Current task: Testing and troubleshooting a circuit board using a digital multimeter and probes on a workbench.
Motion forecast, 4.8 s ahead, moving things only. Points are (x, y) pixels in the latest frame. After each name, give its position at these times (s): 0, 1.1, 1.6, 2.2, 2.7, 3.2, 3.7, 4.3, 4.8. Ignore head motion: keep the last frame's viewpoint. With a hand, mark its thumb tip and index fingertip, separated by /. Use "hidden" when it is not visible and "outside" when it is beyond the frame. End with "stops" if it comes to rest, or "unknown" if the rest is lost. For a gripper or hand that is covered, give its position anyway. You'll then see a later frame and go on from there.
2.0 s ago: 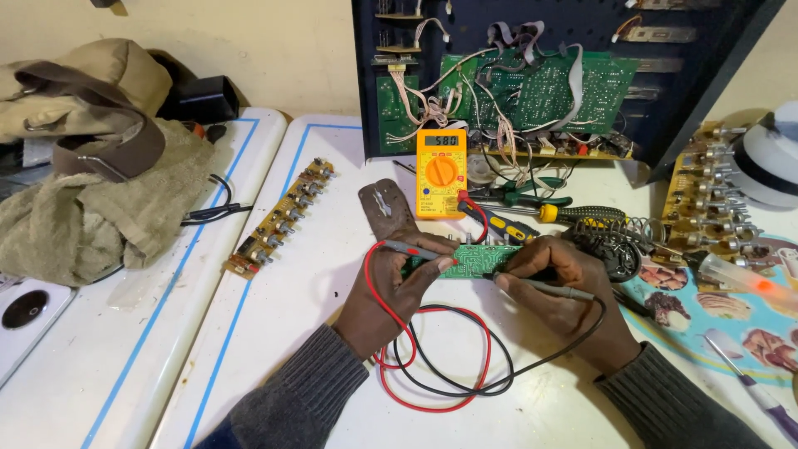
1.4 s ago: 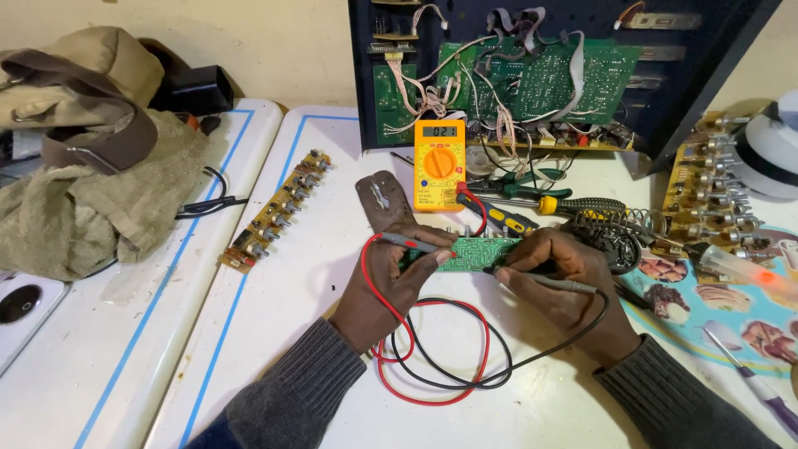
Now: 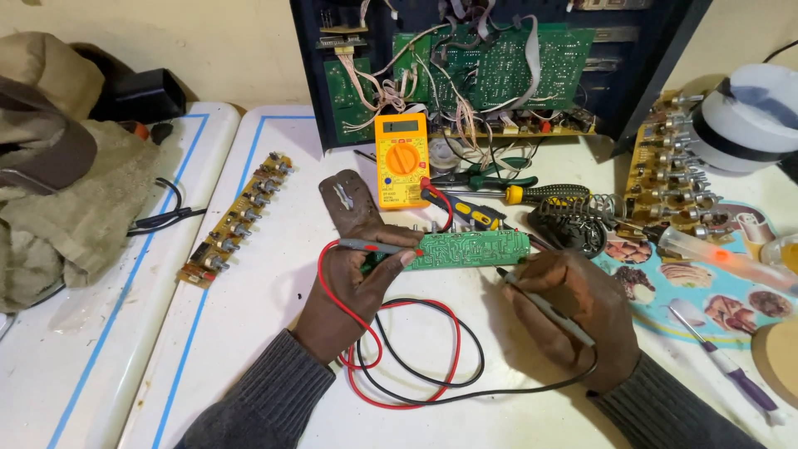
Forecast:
red multimeter probe: (372, 247) (386, 252) (408, 256) stops
black multimeter probe: (546, 308) (545, 279) (546, 290) (547, 289) (537, 283) stops
long green circuit board with knobs: (451, 251) (456, 251) (470, 251) stops
left hand: (411, 247)/(422, 249) (427, 247)/(430, 247) (445, 255)/(447, 255) (447, 260)/(448, 253) (445, 260)/(449, 255) (446, 261)/(449, 257) (445, 261)/(451, 261) (444, 260)/(446, 254) (443, 261)/(446, 254)
right hand: (514, 292)/(527, 288) (497, 275)/(516, 273) (501, 280)/(524, 282) (501, 283)/(517, 281) (495, 279)/(513, 278) (493, 280)/(513, 283) (494, 281)/(509, 286) (489, 280)/(503, 282) (491, 277)/(509, 278)

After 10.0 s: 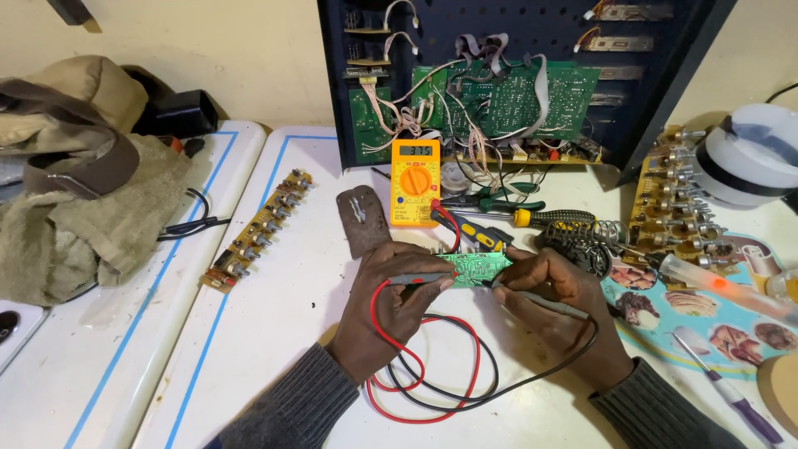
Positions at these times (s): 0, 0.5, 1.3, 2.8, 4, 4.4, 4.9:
red multimeter probe: (419, 278) (418, 278) (423, 282) (526, 368) (531, 373) stops
black multimeter probe: (542, 301) (544, 301) (582, 297) (554, 383) (569, 392) stops
long green circuit board with knobs: (475, 269) (475, 269) (469, 268) (444, 277) (438, 292) (431, 300) (439, 291)
long green circuit board with knobs: (678, 200) (678, 200) (678, 200) (678, 200) (692, 191) (771, 107) (625, 247)
left hand: (449, 278)/(453, 270) (450, 279)/(454, 269) (450, 284)/(456, 271) (444, 338)/(490, 331) (409, 272)/(415, 273) (407, 273)/(412, 283) (430, 278)/(447, 270)
right hand: (500, 292)/(517, 297) (499, 293)/(518, 297) (535, 283)/(554, 288) (513, 308)/(506, 266) (735, 206)/(700, 180) outside/(791, 110) (714, 219)/(675, 212)

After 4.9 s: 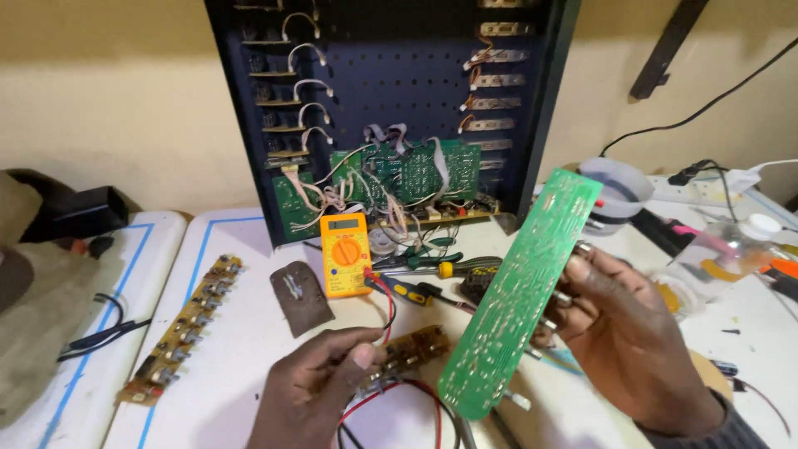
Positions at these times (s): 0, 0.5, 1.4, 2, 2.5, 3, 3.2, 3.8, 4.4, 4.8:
long green circuit board with knobs: (380, 360) (343, 375) (378, 374) (323, 338) (148, 276) (168, 317) stops
long green circuit board with knobs: (521, 294) (429, 352) (451, 344) (464, 358) (460, 354) (435, 351) (418, 378) (407, 345) (423, 347) (420, 350)
left hand: (370, 349)/(385, 337) (424, 418)/(421, 391) (393, 389)/(388, 347) (329, 349)/(329, 344) (139, 299)/(134, 278) (330, 331)/(317, 272) (387, 358)/(394, 331) (341, 341)/(332, 309) (319, 335)/(351, 325) (317, 339)/(350, 326)
right hand: (571, 266)/(548, 262) (469, 340)/(466, 336) (473, 353)/(462, 319) (479, 368)/(477, 325) (471, 353)/(464, 311) (456, 366)/(450, 322) (450, 388)/(439, 342) (497, 337)/(487, 310) (515, 320)/(497, 299) (512, 319)/(493, 299)

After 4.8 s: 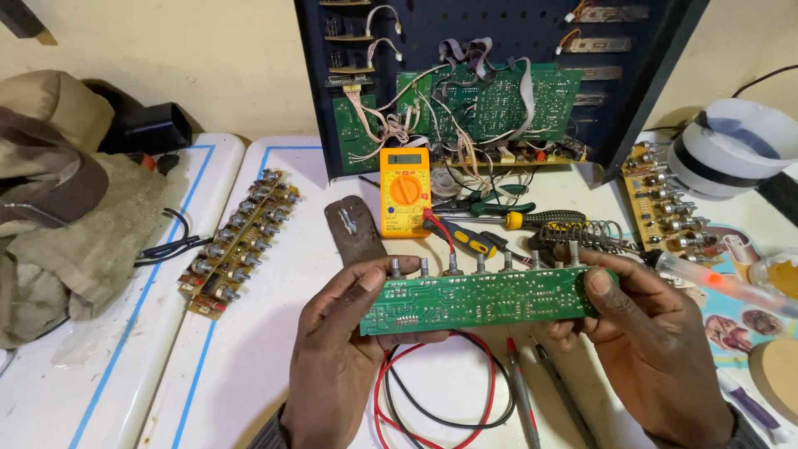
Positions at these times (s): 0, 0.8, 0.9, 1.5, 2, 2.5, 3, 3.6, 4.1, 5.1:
long green circuit board with knobs: (486, 301) (482, 298) (461, 292) (473, 290) (480, 302) stops
soldering iron with orange light: (692, 273) (692, 273) (692, 273) (718, 263) (762, 299) (506, 330) (431, 321) (427, 319) (583, 277) (672, 258)
brown sandpaper piece: (354, 229) (354, 229) (354, 229) (354, 229) (354, 229) (355, 245) (348, 243) (353, 244) (349, 247) (353, 239)
left hand: (376, 274)/(411, 265) (361, 272)/(399, 268) (347, 267)/(383, 264) (399, 280)/(412, 271) (411, 293)/(401, 310) (359, 284)/(378, 269) (344, 291)/(361, 301) (345, 288)/(367, 293) (361, 278)/(365, 279) (429, 202)/(438, 186)
right hand: (599, 280)/(573, 255) (611, 277)/(578, 280) (626, 273)/(591, 299) (734, 261)/(715, 238) (739, 291)/(723, 249) (486, 324)/(476, 297) (418, 325)/(413, 311) (408, 318)/(409, 309) (557, 267)/(544, 258) (682, 236)/(654, 235)

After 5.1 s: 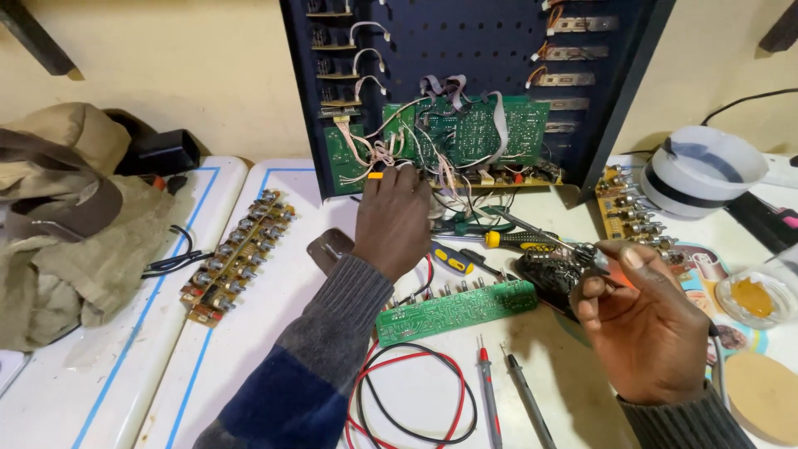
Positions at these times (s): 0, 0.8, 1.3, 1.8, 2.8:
soldering iron with orange light: (617, 272) (617, 275) (535, 328) (542, 322) (530, 329)
small solder wire spool: (431, 203) (421, 254) (426, 363) (425, 369) (404, 363)
left hand: (412, 220)/(421, 205) (421, 246)/(402, 255) (459, 370)/(426, 351) (434, 375)/(456, 354) (431, 361)/(438, 355)
right hand: (630, 253)/(608, 251) (593, 272)/(583, 245) (469, 359)/(491, 307) (479, 353)/(505, 306) (483, 351)/(492, 322)

